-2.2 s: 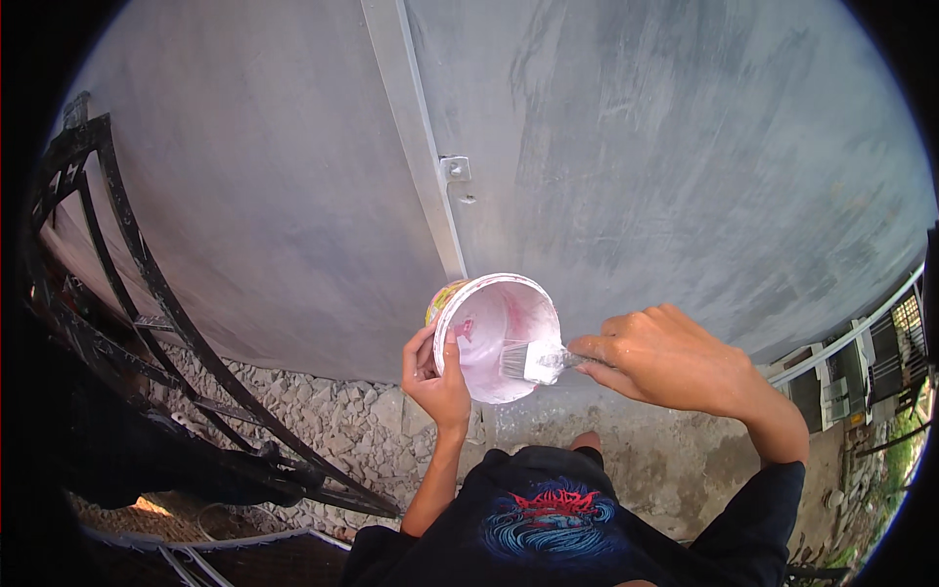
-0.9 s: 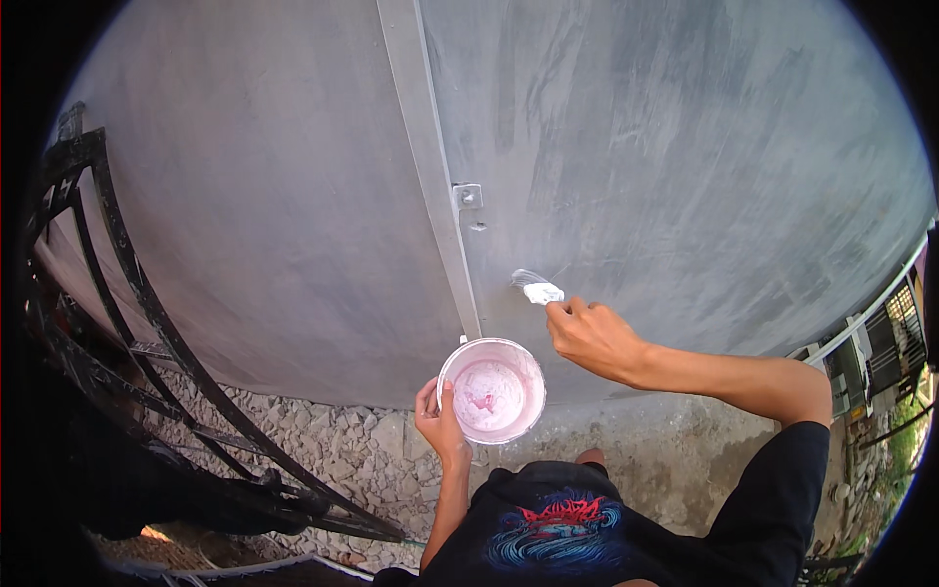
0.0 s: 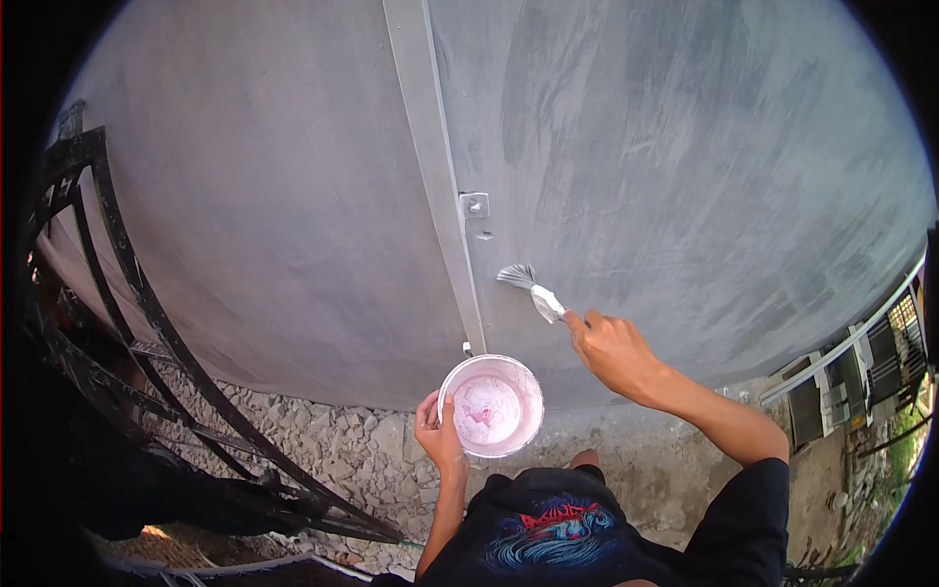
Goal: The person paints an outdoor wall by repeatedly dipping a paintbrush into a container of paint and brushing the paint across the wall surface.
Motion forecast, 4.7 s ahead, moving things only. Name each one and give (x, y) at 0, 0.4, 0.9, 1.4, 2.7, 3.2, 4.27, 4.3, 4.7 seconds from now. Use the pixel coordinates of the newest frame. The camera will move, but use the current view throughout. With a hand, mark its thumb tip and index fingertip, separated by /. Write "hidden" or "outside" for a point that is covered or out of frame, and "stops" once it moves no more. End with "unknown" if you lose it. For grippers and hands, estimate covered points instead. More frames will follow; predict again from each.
small paint bucket with yellow label: (490, 405) (493, 419) (501, 428) (580, 431) (482, 392) (488, 393) (487, 410) stops
paintbrush with gray handle: (550, 305) (634, 149) (577, 376) (628, 472) (636, 265) hidden (544, 5) (530, 66) (566, 141)
left hand: (447, 398)/(439, 393) (448, 414)/(440, 410) (457, 424)/(446, 418) (556, 429)/(542, 417) (440, 388)/(430, 381) (449, 385)/(441, 378) (456, 403)/(447, 397) (450, 406)/(441, 401) (442, 409)/(433, 403)
right hand: (589, 335)/(577, 308) (662, 215)/(664, 183) (599, 395)/(601, 378) (654, 487)/(652, 470) (686, 317)/(681, 284) (777, 3)/outside (674, 87)/(636, 37) (639, 148)/(596, 102) (655, 175)/(631, 144)

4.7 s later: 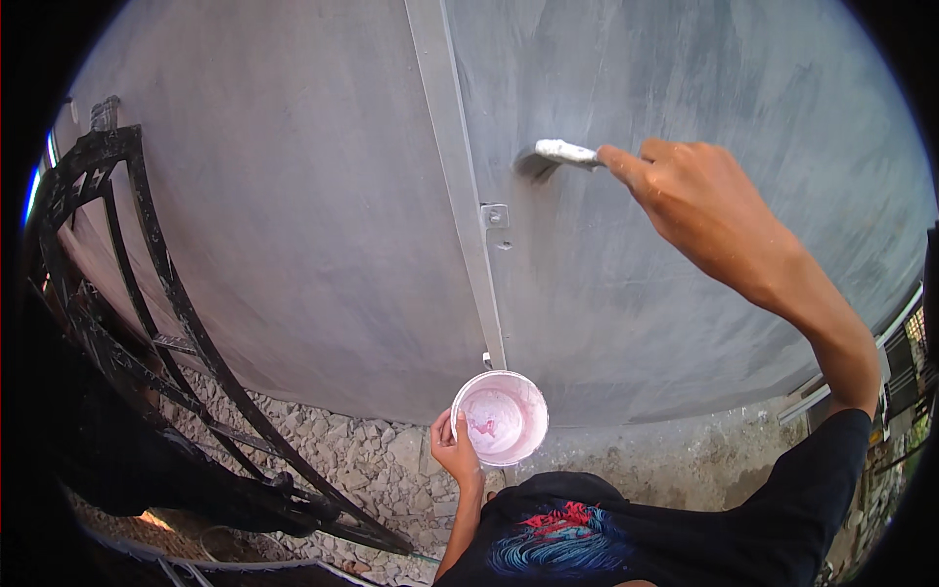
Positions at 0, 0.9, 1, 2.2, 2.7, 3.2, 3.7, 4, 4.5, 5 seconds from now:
small paint bucket with yellow label: (499, 417) (493, 436) (496, 440) (576, 460) (595, 436) (581, 443) (569, 454) (564, 455) (473, 492) (444, 552)
paintbrush with gray handle: (575, 154) (602, 137) (636, 70) (635, 497) (611, 478) (591, 486) (623, 499) (643, 485) (739, 374) (527, 363)
left hand: (460, 415)/(451, 409) (453, 434)/(443, 430) (455, 437)/(445, 433) (544, 454)/(533, 446) (566, 463)/(560, 452) (553, 477)/(546, 469) (536, 462)/(523, 452) (528, 454)/(517, 446) (452, 505)/(438, 502) (423, 564)/(404, 562)
right hand: (657, 183)/(633, 154) (665, 161)/(648, 135) (692, 119)/(671, 83) (660, 520)/(652, 525) (616, 511)/(606, 512) (607, 514)/(592, 514) (644, 539)/(632, 543) (657, 532)/(648, 533) (729, 401)/(722, 411) (545, 401)/(548, 401)

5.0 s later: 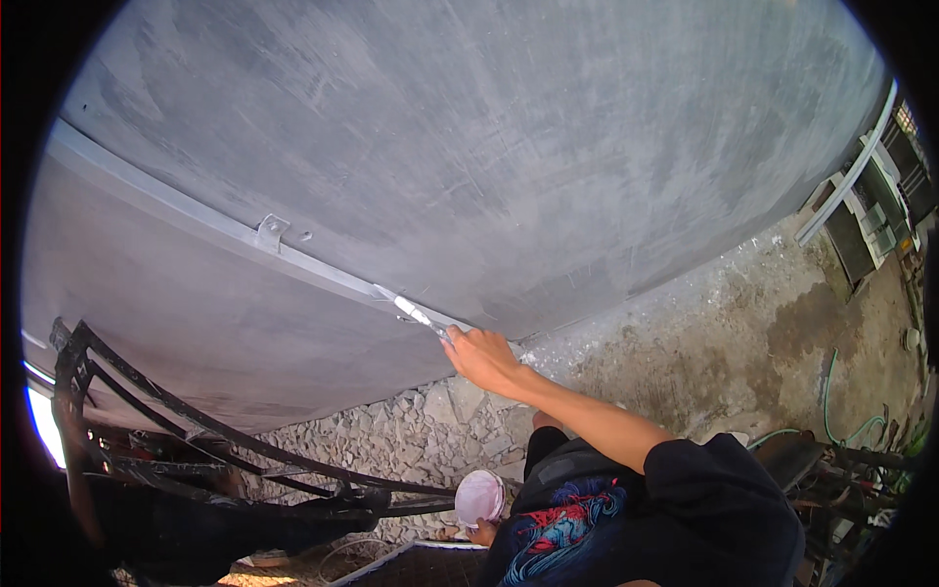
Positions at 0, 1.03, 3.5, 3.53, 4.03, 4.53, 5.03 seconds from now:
small paint bucket with yellow label: (480, 499) (495, 483) hidden hidden hidden hidden (486, 473)
paintbrush with gray handle: (415, 313) (534, 218) (702, 165) (687, 168) (733, 122) (700, 148) (537, 244)
left hand: (463, 517)/(449, 520) (482, 512)/(467, 517) unknown
right hand: (448, 343)/(459, 337) (546, 263)/(555, 262) (704, 202)/(706, 201) (693, 205)/(696, 202) (735, 168)/(741, 162) (715, 185)/(717, 179) (576, 273)/(579, 257)

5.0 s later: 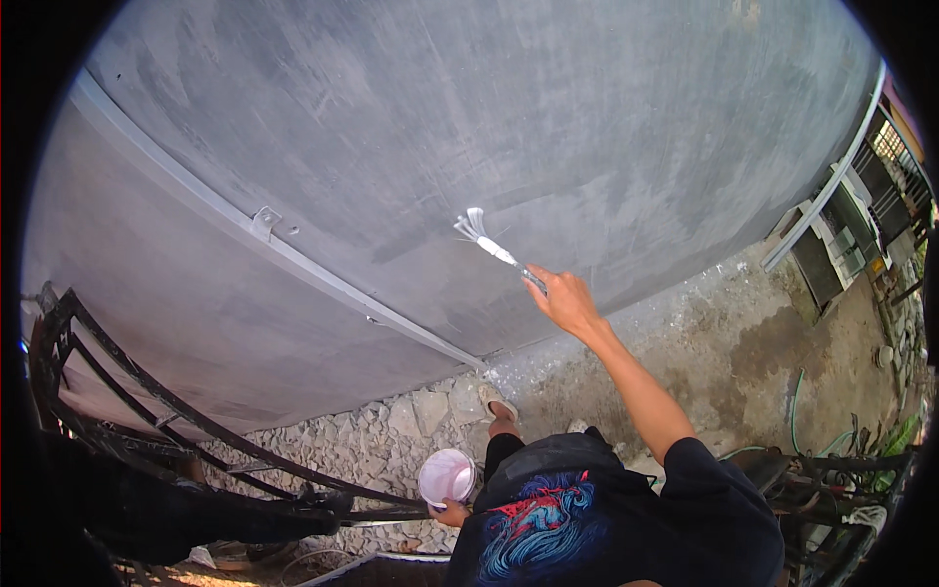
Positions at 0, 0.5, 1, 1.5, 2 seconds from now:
small paint bucket with yellow label: (448, 478) (439, 471) (402, 400) (345, 378) (336, 383)
paintbrush with gray handle: (500, 254) (651, 185) (431, 368) (379, 395) (367, 409)
left hand: (440, 498)/(425, 500) (429, 490)/(414, 491) (374, 412)/(366, 405) (341, 406)/(326, 395) (336, 419)/(321, 413)
right hand: (533, 280)/(537, 267) (643, 218)/(652, 212) (466, 385)/(467, 369) (419, 424)/(395, 400) (390, 436)/(381, 416)

